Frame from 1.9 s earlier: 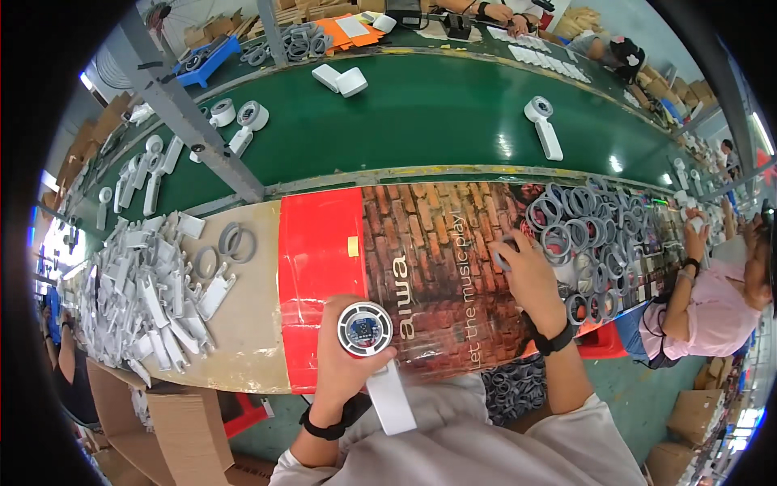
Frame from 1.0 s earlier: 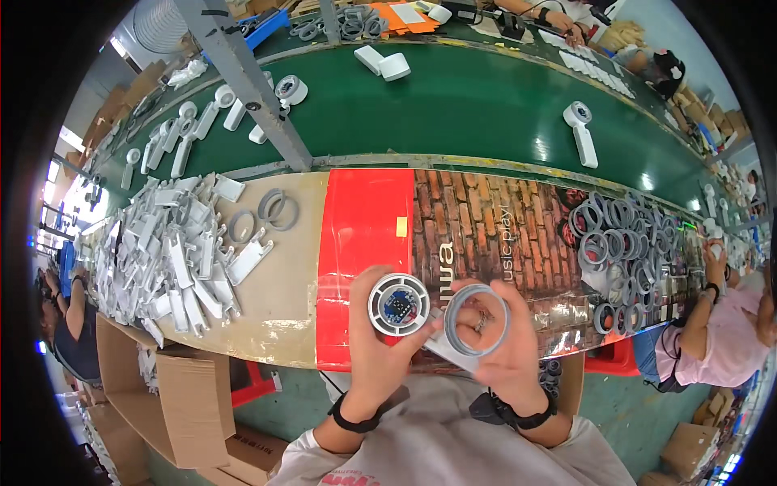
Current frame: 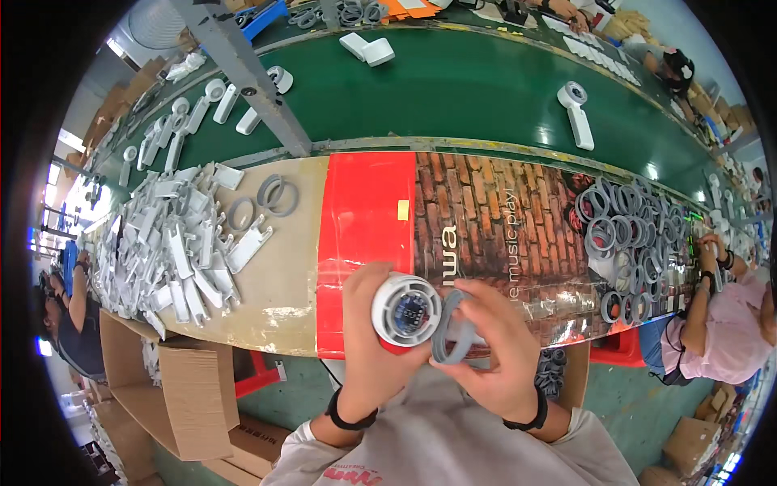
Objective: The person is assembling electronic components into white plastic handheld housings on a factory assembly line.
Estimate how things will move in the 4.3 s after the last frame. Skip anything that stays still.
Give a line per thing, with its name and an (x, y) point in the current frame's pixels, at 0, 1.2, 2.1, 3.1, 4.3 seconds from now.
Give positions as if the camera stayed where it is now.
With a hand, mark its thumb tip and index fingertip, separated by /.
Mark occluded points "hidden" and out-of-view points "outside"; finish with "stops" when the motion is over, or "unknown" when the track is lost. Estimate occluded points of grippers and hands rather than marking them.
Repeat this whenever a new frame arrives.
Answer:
white handheld fan: (416, 316) (411, 142) (333, 79) stops
gray plastic ring: (452, 327) (396, 107) (330, 58) stops
left hand: (430, 329)/(391, 270) outside outside (338, 368)/(339, 338) (317, 314)/(316, 298)
right hand: (435, 364)/(463, 298) (456, 201)/(466, 159) (519, 131)/(533, 97) unknown

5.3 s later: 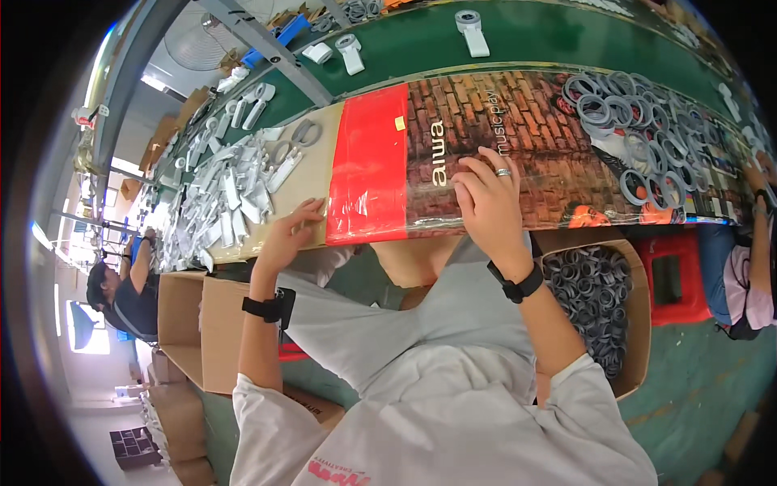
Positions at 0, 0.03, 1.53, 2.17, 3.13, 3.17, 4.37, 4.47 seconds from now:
left hand: (308, 234)/(320, 219) (308, 234)/(319, 220) (401, 84)/(405, 79) (409, 95)/(411, 90) (412, 95)/(420, 90) (412, 95)/(420, 90) (413, 101)/(416, 93) (414, 102)/(418, 94)
right hand: (461, 186)/(464, 181) (461, 186)/(463, 181) (412, 82)/(405, 84) (413, 87)/(411, 90) (419, 84)/(418, 88) (419, 84)/(419, 87) (417, 90)/(407, 83) (418, 89)/(407, 81)

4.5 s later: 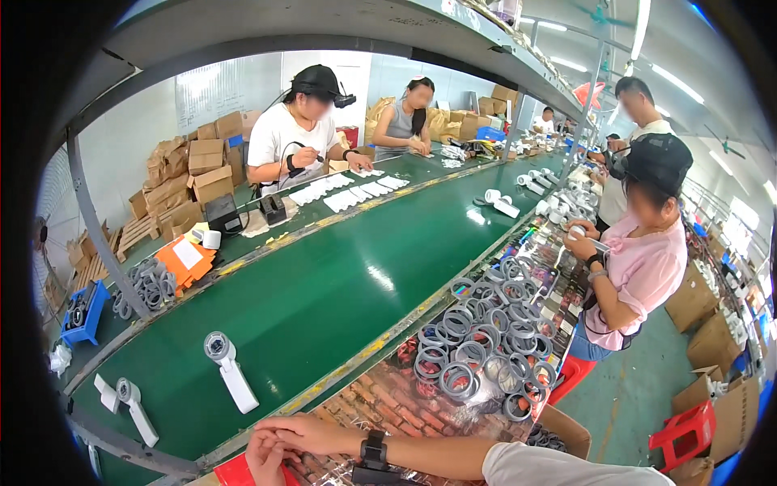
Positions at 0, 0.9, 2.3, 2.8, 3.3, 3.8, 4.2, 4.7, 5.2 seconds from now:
white handheld fan: (231, 371) (231, 371) (231, 371) (231, 371) (231, 371) (231, 371) (166, 413) (170, 410) (163, 434)
left hand: (278, 446)/(275, 432) (278, 443)/(281, 436) (283, 445)/(289, 444) (273, 451)/(275, 444) (280, 451)/(285, 446) (304, 435)/(310, 431) (299, 431)/(308, 428) (289, 429)/(297, 428) outside
right hand: (276, 433)/(256, 424) (278, 435)/(260, 428) (284, 440)/(269, 430) (282, 437)/(266, 436) (281, 433)/(271, 436) (191, 350)/(203, 351) (186, 359)/(189, 362) (182, 367)/(184, 365) (180, 352)/(168, 346)

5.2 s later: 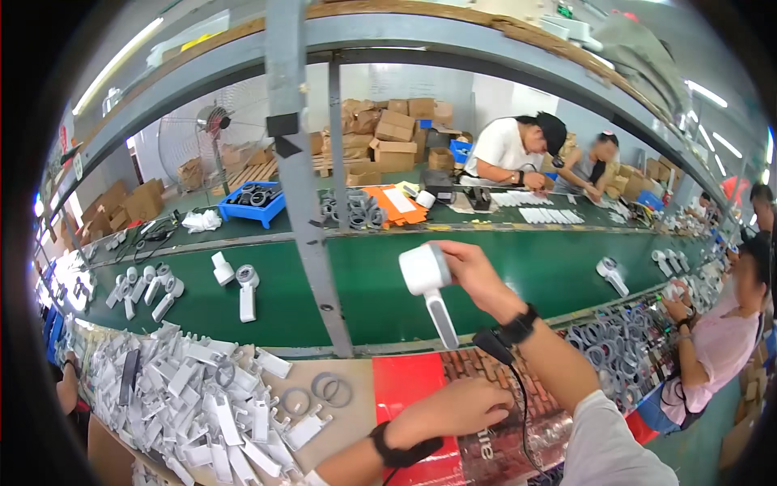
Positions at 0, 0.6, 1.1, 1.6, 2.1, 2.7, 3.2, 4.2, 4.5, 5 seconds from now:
white handheld fan: (432, 292) outside outside (541, 452) (472, 415) (412, 285) stops
left hand: (500, 411)/(505, 407) (562, 456)/(540, 417) (571, 429)/(571, 402) (517, 393)/(527, 394) (420, 381)/(447, 373) (428, 416)/(407, 397) (501, 399)/(501, 393) outside unknown
right hand: (437, 256)/(421, 250) (602, 430)/(560, 401) (624, 463)/(580, 431) (583, 411)/(525, 376) (527, 420)/(499, 414) (468, 375)/(470, 349) unknown

